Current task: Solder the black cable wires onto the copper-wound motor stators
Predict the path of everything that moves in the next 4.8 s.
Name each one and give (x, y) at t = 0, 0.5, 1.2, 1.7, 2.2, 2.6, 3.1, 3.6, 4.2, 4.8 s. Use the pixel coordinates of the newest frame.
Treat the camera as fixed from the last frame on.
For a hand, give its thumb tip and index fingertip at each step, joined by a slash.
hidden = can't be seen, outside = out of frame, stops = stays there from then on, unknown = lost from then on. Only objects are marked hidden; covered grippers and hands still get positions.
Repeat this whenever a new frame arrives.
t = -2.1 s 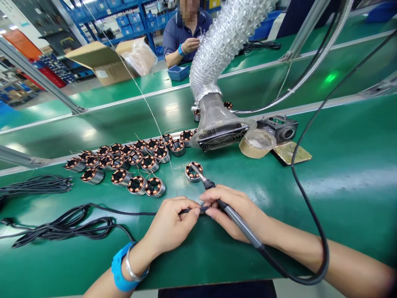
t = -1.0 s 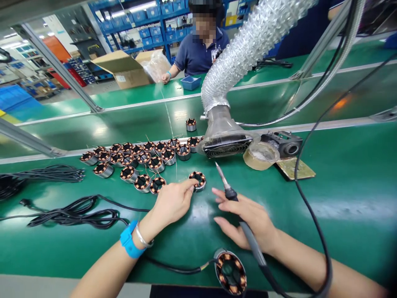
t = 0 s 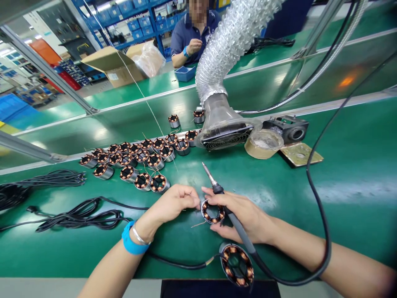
soldering iron: (230, 212) (229, 213) (238, 211) (263, 191) (292, 167) (297, 179) (284, 192) (250, 218) (235, 210) (219, 209)
copper-wound stator: (213, 211) (213, 210) (225, 211) (226, 207) (226, 207) (226, 207) (226, 207) (225, 212) (218, 210) (217, 209)
copper-wound stator: (174, 121) (174, 121) (174, 121) (149, 121) (156, 123) (157, 117) (169, 143) (179, 165) stops
copper-wound stator: (198, 116) (198, 116) (198, 116) (198, 116) (167, 116) (169, 121) (195, 170) stops
coiled black cable: (81, 216) (81, 216) (81, 216) (81, 216) (81, 216) (81, 216) (81, 216) (79, 220) (82, 230) (92, 220)
thin silver solder wire: (158, 126) (154, 131) (144, 107) (145, 104) (148, 100) (159, 97) (181, 127) (153, 123) (153, 117) (157, 123)
left hand: (203, 200)/(198, 206) (206, 203)/(200, 214) (181, 189)/(181, 197) (156, 124)/(153, 121) (162, 120)/(159, 118) (164, 127)/(157, 127) (193, 165)/(176, 169) (175, 212)/(175, 215) (200, 199)/(201, 214) (199, 196)/(196, 206)
right hand: (216, 224)/(209, 203) (216, 223)/(209, 205) (231, 219)/(219, 206) unknown

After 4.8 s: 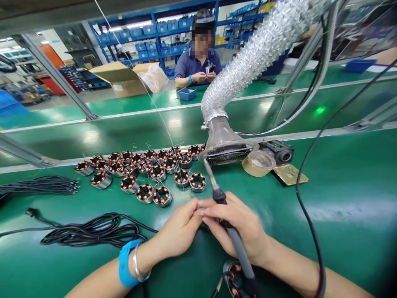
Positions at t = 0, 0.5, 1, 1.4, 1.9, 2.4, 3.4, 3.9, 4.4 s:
soldering iron: (230, 222) (236, 218) (234, 227) (279, 226) (293, 226) (293, 227) (288, 260) (291, 256) (291, 251)
copper-wound stator: (224, 222) (223, 222) (228, 222) (232, 223) stops
coiled black cable: (96, 232) (101, 228) (105, 226) (108, 226) (113, 225) (114, 225) stops
thin silver solder wire: (169, 137) (154, 139) (155, 139) (154, 139) (158, 143) stops
left hand: (206, 209)/(202, 221) (210, 212)/(203, 223) (214, 213)/(205, 223) (210, 205)/(205, 215) stops
right hand: (213, 218)/(206, 216) (222, 212)/(212, 207) (223, 220)/(208, 215) (251, 217)/(244, 197) (261, 216)/(255, 210) (260, 217)/(254, 211) (257, 244)/(247, 233) (260, 242)/(251, 228) (259, 235)/(253, 220)

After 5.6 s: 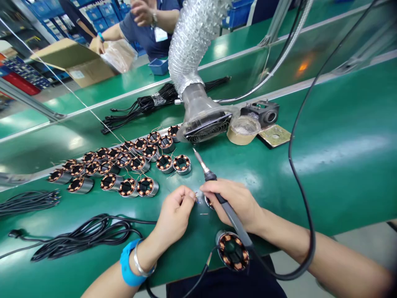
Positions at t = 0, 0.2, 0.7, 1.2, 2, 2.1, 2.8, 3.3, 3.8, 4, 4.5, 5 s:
soldering iron: (225, 203) (229, 204) (278, 190) (275, 202) (282, 229) (282, 229) (242, 208) (231, 218) (236, 213) (232, 208) (242, 211) (283, 215)
thin silver solder wire: (115, 136) (115, 136) (117, 135) (120, 136) (121, 136) (122, 136) (119, 138) (121, 135) (121, 135) (121, 136) (121, 133) (126, 136)
right hand: (212, 193)/(201, 192) (214, 192)/(203, 191) (245, 189)/(237, 184) (242, 201)/(232, 196) (251, 220)/(235, 209) (250, 219)/(235, 208) (221, 198)/(211, 194) (215, 206)/(202, 206) (210, 212)/(205, 202) (211, 199)/(205, 196) (223, 198)/(211, 192) (249, 207)/(240, 199)

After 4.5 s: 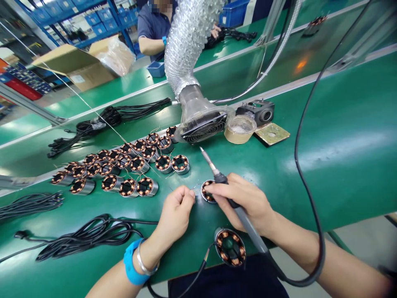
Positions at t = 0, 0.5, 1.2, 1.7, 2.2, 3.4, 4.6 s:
soldering iron: (237, 207) (276, 210) (271, 233) (277, 229) (281, 226) (220, 197) (211, 195)
copper-wound stator: (211, 191) (212, 191) (212, 191) (212, 191) (212, 191) (201, 192) hidden
coiled black cable: (88, 234) (91, 234) (92, 233) (93, 233) (93, 233) (91, 241) (85, 246)
thin silver solder wire: (120, 135) (124, 138) (127, 138) (126, 138) (125, 136) (124, 136) (128, 123)
left hand: (194, 190)/(190, 204) (193, 188)/(189, 204) (194, 189)/(190, 205) (194, 189)/(190, 204) (194, 189)/(190, 204) (189, 189)/(187, 201) (196, 202)/(198, 198)
right hand: (219, 196)/(207, 189) (244, 204)/(235, 195) (240, 223)/(226, 211) (248, 221)/(235, 206) (250, 216)/(238, 202) (210, 192)/(202, 194) (203, 194)/(190, 194)

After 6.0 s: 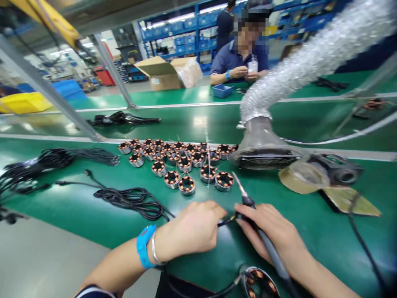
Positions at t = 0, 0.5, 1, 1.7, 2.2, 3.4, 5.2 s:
soldering iron: (261, 230) (246, 214) (232, 197) (208, 114) (206, 110) outside hidden
copper-wound stator: (259, 284) (248, 245) (241, 217) (214, 128) (219, 123) (190, 121) (190, 121)
copper-wound stator: hidden hidden (205, 199) (201, 121) (199, 117) (199, 116) (155, 123)
coiled black cable: (133, 199) (137, 203) (74, 150) (167, 114) (160, 110) (147, 119) (147, 119)
thin silver solder wire: (208, 149) (129, 135) (132, 91) (137, 108) (131, 101) hidden hidden
left hand: (210, 223)/(224, 221) (122, 214)/(130, 189) (66, 151)/(61, 142) (143, 116)/(143, 113) (124, 129)/(126, 136) (212, 129)/(210, 125) (106, 151)/(103, 146)

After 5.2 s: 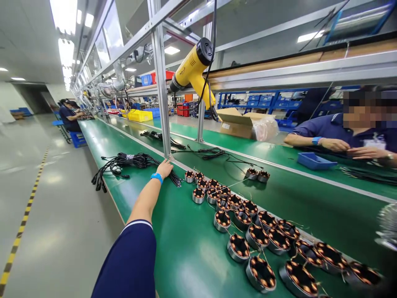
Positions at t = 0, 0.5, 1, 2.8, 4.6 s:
wrapped bundle of black cables: (131, 160) (115, 165) (153, 251) (202, 281) outside
left hand: (177, 168)/(176, 163) (116, 128)/(120, 134) (77, 97)/(107, 121) (206, 125)/(209, 148) (154, 129)/(156, 151)

